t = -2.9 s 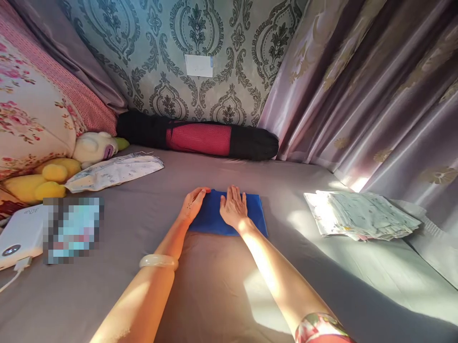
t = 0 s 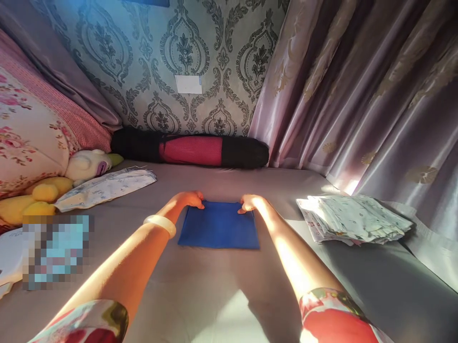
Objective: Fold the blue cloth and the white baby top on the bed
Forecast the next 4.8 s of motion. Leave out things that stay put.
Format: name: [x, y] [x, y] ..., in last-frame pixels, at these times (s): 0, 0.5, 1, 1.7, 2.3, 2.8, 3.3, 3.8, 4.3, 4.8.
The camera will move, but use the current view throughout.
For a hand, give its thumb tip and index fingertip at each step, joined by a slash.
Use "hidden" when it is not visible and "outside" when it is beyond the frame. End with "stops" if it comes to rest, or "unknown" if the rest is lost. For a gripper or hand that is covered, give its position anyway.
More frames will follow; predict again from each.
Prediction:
blue cloth: [220, 224] [220, 224] [223, 200] [221, 213] stops
left hand: [203, 208]/[203, 203] [200, 207]/[202, 202] [201, 185]/[201, 183] [190, 219]/[204, 218] [208, 220]/[209, 223] [223, 224]/[221, 210] [220, 206]/[223, 198] [222, 208]/[224, 199] [214, 204]/[210, 196] [209, 203]/[204, 195]
right hand: [239, 214]/[240, 205] [243, 214]/[244, 207] [251, 192]/[250, 190] [255, 223]/[242, 221] [246, 228]/[235, 227] [228, 220]/[228, 208] [227, 208]/[226, 198] [224, 211]/[224, 200] [231, 209]/[234, 199] [235, 207]/[238, 197]

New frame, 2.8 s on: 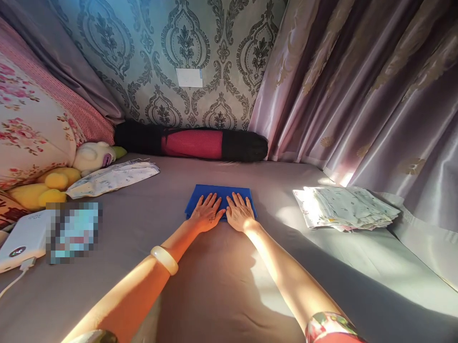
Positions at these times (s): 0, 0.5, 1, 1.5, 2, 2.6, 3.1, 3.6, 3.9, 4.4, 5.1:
left hand: [224, 212]/[222, 200] [220, 196]/[223, 189] [222, 198]/[224, 190] [215, 194]/[211, 187] [210, 193]/[205, 186] [208, 201]/[199, 192] [206, 207]/[197, 197] [183, 199]/[181, 195] [177, 199]/[177, 195] stops
right hand: [228, 208]/[228, 198] [227, 197]/[226, 189] [224, 200]/[224, 190] [231, 199]/[234, 189] [235, 197]/[238, 188] [238, 196]/[242, 188] [236, 198]/[241, 190] unknown

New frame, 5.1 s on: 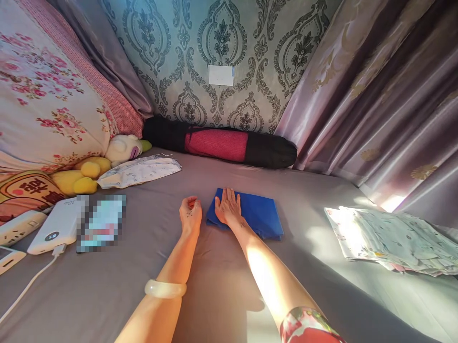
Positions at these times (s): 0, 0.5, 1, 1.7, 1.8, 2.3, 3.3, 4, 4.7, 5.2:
left hand: [197, 202]/[197, 197] [195, 202]/[195, 198] [195, 202]/[195, 198] [195, 203]/[195, 198] [198, 203]/[199, 198] [213, 209]/[218, 206] [230, 218]/[227, 205] [230, 218]/[226, 205] [239, 225]/[236, 212] [216, 205]/[212, 203]
right hand: [217, 197]/[225, 189] [211, 195]/[218, 186] [211, 198]/[217, 188] [207, 203]/[212, 193] [211, 200]/[214, 191] [220, 198]/[221, 189] [242, 197]/[248, 192] [258, 203]/[266, 197] [247, 215]/[258, 206] [282, 210]/[278, 215]

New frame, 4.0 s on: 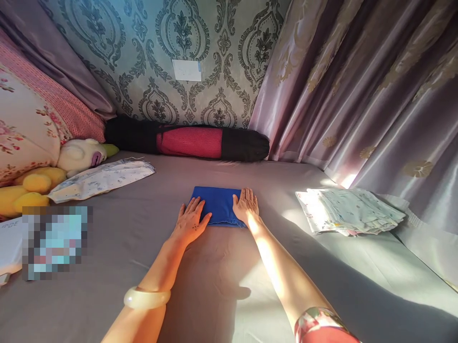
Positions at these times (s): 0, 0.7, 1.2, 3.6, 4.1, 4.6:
blue cloth: [220, 206] [220, 206] [225, 208] [376, 208] [390, 202] [382, 204]
left hand: [209, 213]/[205, 201] [218, 219]/[215, 207] [194, 203]/[190, 202] [335, 191]/[326, 194] [352, 196]/[342, 196] [340, 200]/[337, 203]
right hand: [236, 195]/[244, 189] [226, 208]/[236, 198] [258, 199]/[256, 204] [383, 195]/[384, 201] [421, 189]/[415, 191] [411, 194]/[407, 196]

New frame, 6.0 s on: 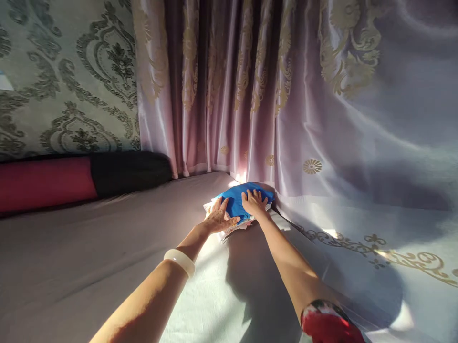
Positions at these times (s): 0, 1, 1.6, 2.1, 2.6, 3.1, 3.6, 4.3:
blue cloth: [240, 201] [248, 197] stops
white baby top: hidden hidden hidden hidden hidden outside outside [47, 290]
left hand: [241, 219]/[228, 199] outside unknown

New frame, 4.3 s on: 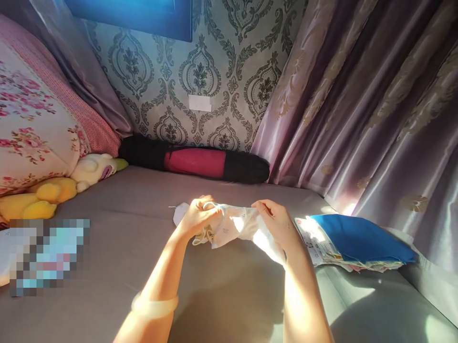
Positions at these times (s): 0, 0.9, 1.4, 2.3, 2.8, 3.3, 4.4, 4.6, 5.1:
white baby top: [233, 226] [239, 232] [238, 230] [222, 239] [224, 241] [223, 211] [222, 211] [234, 214] [227, 236]
left hand: [222, 209]/[215, 215] [217, 213]/[215, 212] [218, 209]/[210, 221] [190, 187]/[192, 184] [194, 185]/[191, 182] [199, 172]/[197, 171] [213, 172]/[210, 173] [215, 173]/[211, 174] [196, 193]/[196, 188]
right hand: [258, 203]/[253, 208] [253, 208]/[249, 213] [255, 210]/[251, 217] [275, 207]/[268, 200] [275, 198]/[273, 197] [266, 180]/[265, 181] [267, 179]/[260, 179] [272, 177]/[263, 176] [272, 199]/[266, 200]

